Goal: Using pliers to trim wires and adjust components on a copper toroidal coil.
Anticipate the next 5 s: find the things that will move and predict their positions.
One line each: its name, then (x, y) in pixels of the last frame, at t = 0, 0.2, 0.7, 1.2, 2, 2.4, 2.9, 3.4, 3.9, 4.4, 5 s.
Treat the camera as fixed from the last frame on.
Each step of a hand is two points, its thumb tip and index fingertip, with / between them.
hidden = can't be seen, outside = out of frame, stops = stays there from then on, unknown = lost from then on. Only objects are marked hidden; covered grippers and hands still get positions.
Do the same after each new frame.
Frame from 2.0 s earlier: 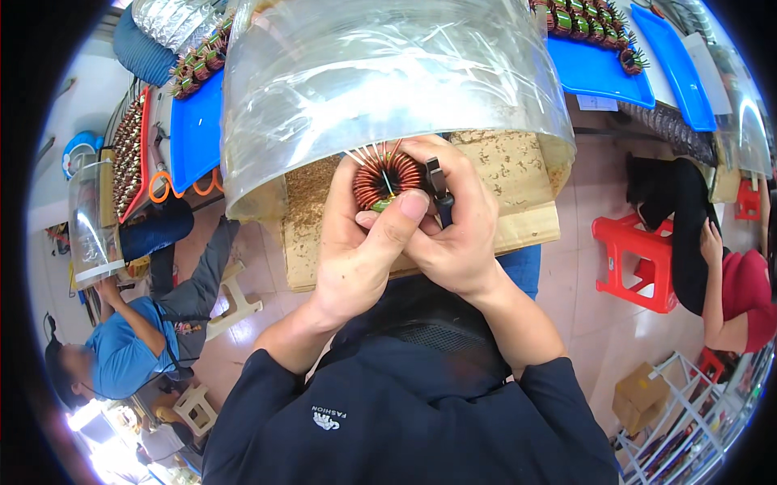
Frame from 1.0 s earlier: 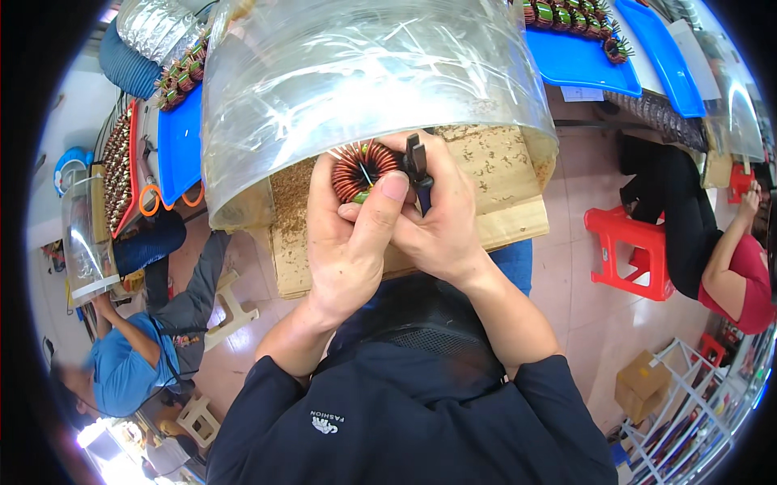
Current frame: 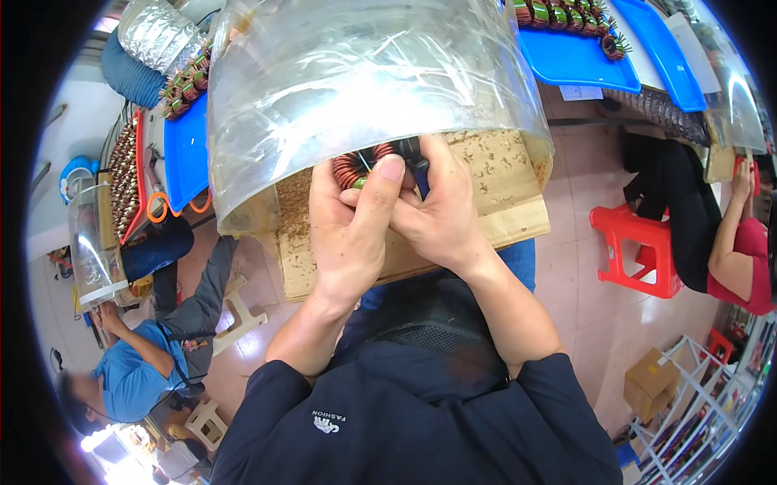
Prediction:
copper-wound toroidal coil: (365, 166) (367, 165) (369, 182) (369, 273) (390, 288) (380, 279) (352, 286) (383, 320) (400, 344) (402, 328) (399, 347)
blue-handled pliers: (415, 161) (416, 162) (422, 177) (465, 227) (447, 253) (436, 258) (458, 245) (473, 261) (453, 310) (453, 288) (450, 315)
left hand: (390, 163)/(377, 137) (391, 165)/(376, 134) (397, 183)/(381, 154) (394, 285)/(367, 218) (407, 304)/(357, 210) (389, 295)/(371, 212) (373, 304)/(362, 256) (396, 317)/(409, 294) (414, 340)/(423, 335) (409, 323)/(426, 317) (408, 341)/(422, 330)
right hand: (361, 194)/(385, 142) (359, 194)/(381, 143) (361, 211)/(387, 151) (418, 280)/(417, 210) (425, 274)/(430, 257) (411, 271)/(411, 260) (426, 276)/(420, 227) (446, 281)/(445, 255) (450, 324)/(462, 294) (443, 305)/(454, 282) (441, 327)/(455, 304)

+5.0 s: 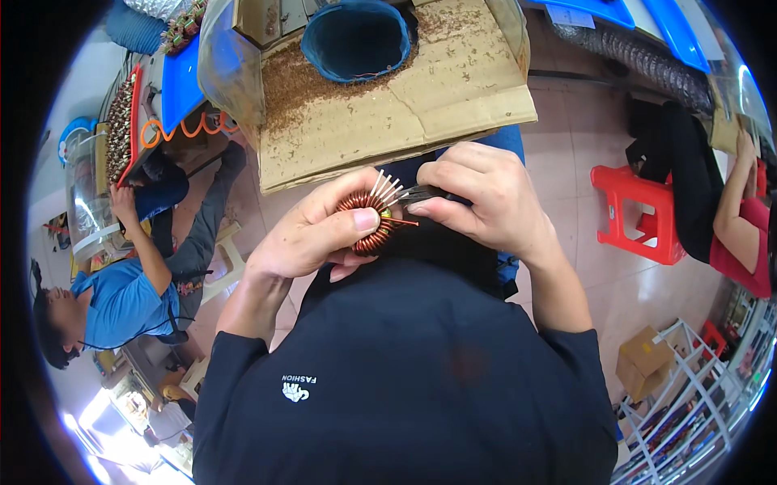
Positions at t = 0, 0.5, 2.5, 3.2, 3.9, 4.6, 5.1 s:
copper-wound toroidal coil: (365, 222) (353, 201) (367, 97) (349, 65) (348, 49) (342, 41) (341, 37)
blue-handled pliers: (427, 194) (447, 168) (411, 94) (394, 60) (395, 44) (387, 42) (387, 34)
left hand: (374, 209)/(394, 209) (365, 197)/(379, 171) (379, 107)/(368, 65) (370, 75)/(356, 40) (367, 50)/(359, 31) (357, 28)/(357, 26) (353, 26)/(356, 22)
right hand: (417, 207)/(433, 182) (438, 180)/(437, 159) (363, 121)/(376, 57) (335, 93)/(358, 25) (338, 79)/(366, 19) (332, 71)/(365, 22) (334, 60)/(357, 18)

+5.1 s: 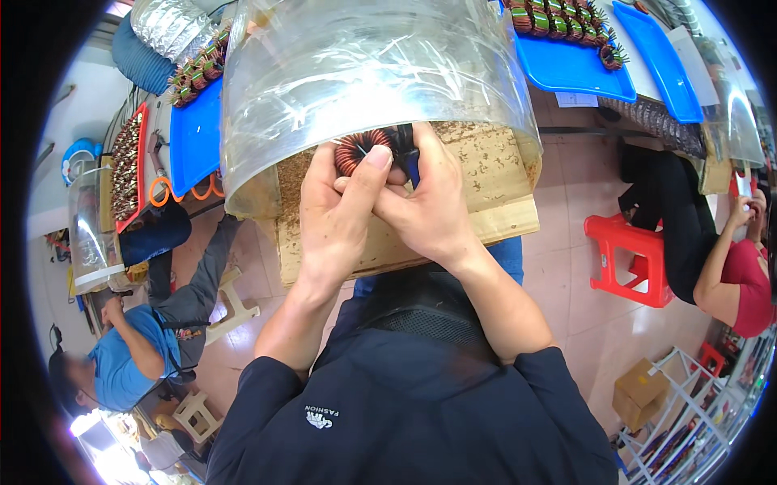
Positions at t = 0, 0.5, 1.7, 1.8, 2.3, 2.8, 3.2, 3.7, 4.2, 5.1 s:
copper-wound toroidal coil: (363, 154) (369, 195) (374, 304) (377, 301) (364, 252) (375, 217) (370, 184) (373, 168) (367, 154) (373, 199)
blue-handled pliers: (408, 153) (415, 198) (422, 285) (421, 283) (437, 259) (422, 230) (418, 185) (422, 162) (416, 149) (420, 182)
left hand: (377, 150)/(377, 136) (376, 199)/(385, 172) (376, 296)/(394, 286) (379, 292)/(401, 283) (359, 242)/(384, 229) (370, 207)/(392, 187) (365, 176)/(385, 163) (366, 161)/(387, 146) (363, 142)/(381, 130) (367, 196)/(380, 173)
right hand: (357, 181)/(377, 128) (362, 221)/(387, 163) (418, 294)/(422, 279) (416, 294)/(424, 281) (406, 284)/(418, 238) (374, 243)/(392, 185) (370, 220)/(388, 154) (379, 196)/(387, 137) (370, 181)/(383, 128) (375, 228)/(383, 169)

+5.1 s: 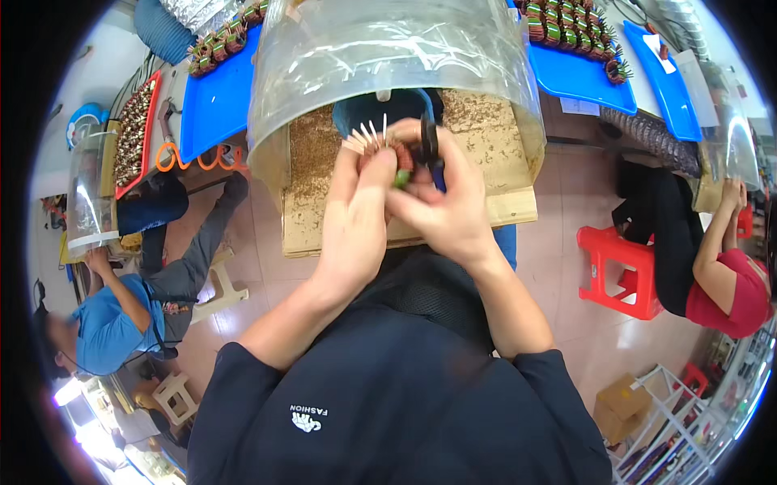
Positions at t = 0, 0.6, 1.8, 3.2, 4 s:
copper-wound toroidal coil: (386, 164) (366, 276) (344, 226) (381, 241) (401, 240)
blue-handled pliers: (432, 153) (423, 228) (410, 184) (435, 212) (449, 198)
left hand: (382, 159)/(395, 141) (388, 288)/(382, 256) (357, 241)/(367, 225) (358, 211)/(412, 241) (416, 245)/(406, 200)
right hand: (385, 193)/(399, 138) (391, 243)/(394, 210) (396, 201)/(387, 177) (412, 221)/(416, 209) (427, 216)/(424, 206)

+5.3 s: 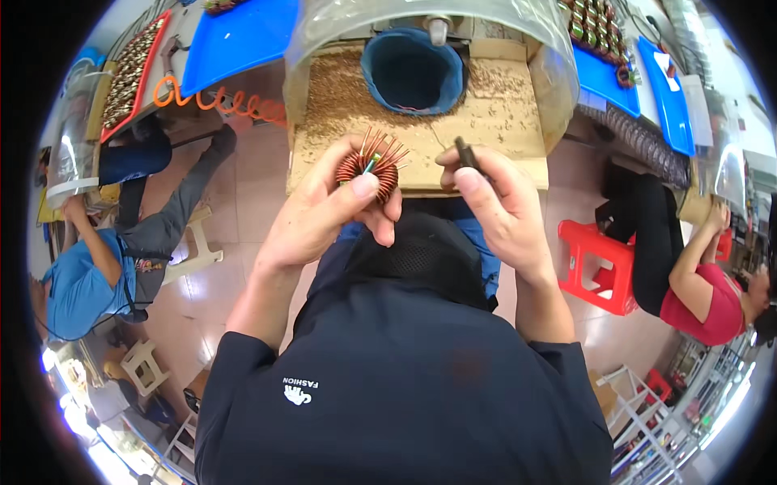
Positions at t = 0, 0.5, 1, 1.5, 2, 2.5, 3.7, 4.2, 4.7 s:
copper-wound toroidal coil: (367, 176) (389, 204) (423, 205) (411, 207) (366, 220) (392, 237) (390, 250) (395, 270) (394, 250)
blue-handled pliers: (471, 166) (447, 205) (471, 214) (459, 208) (426, 222) (435, 242) (468, 233) (450, 249) (444, 246)
left hand: (376, 176)/(391, 155) (391, 189)/(416, 186) (446, 224)/(454, 206) (436, 226)/(444, 201) (393, 233)/(397, 199) (412, 250)/(415, 230) (413, 286)/(407, 233) (417, 301)/(418, 266) (423, 274)/(411, 248)
right hand: (455, 178)/(449, 161) (433, 220)/(446, 194) (462, 220)/(456, 199) (453, 219)/(450, 198) (422, 237)/(422, 214) (421, 257)/(433, 237) (462, 246)/(467, 228) (450, 261)/(453, 241) (456, 256)/(470, 239)

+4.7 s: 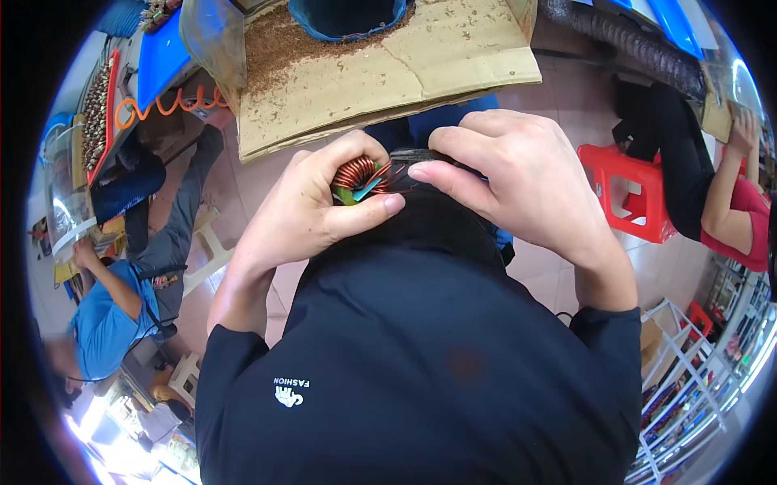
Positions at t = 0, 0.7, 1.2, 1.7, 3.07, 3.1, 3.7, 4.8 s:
copper-wound toroidal coil: (359, 181) (365, 183) (388, 166) (378, 158) (365, 161) (364, 162) (370, 199) (381, 191)
blue-handled pliers: (419, 162) (417, 158) (438, 133) (428, 125) (425, 164) (425, 164) (433, 180) (441, 183)
left hand: (401, 203)/(382, 176) (399, 219)/(398, 165) (418, 183)/(412, 161) (394, 162)/(403, 150) (388, 171)/(385, 135) (387, 169)/(383, 134) (371, 174)/(398, 179) (399, 174)/(412, 181)
right hand: (436, 171)/(453, 148) (424, 168)/(430, 153) (442, 140)/(444, 140) (431, 126)/(439, 128) (427, 177)/(433, 155) (427, 180)/(435, 157) (422, 202)/(437, 166) (424, 203)/(443, 173)

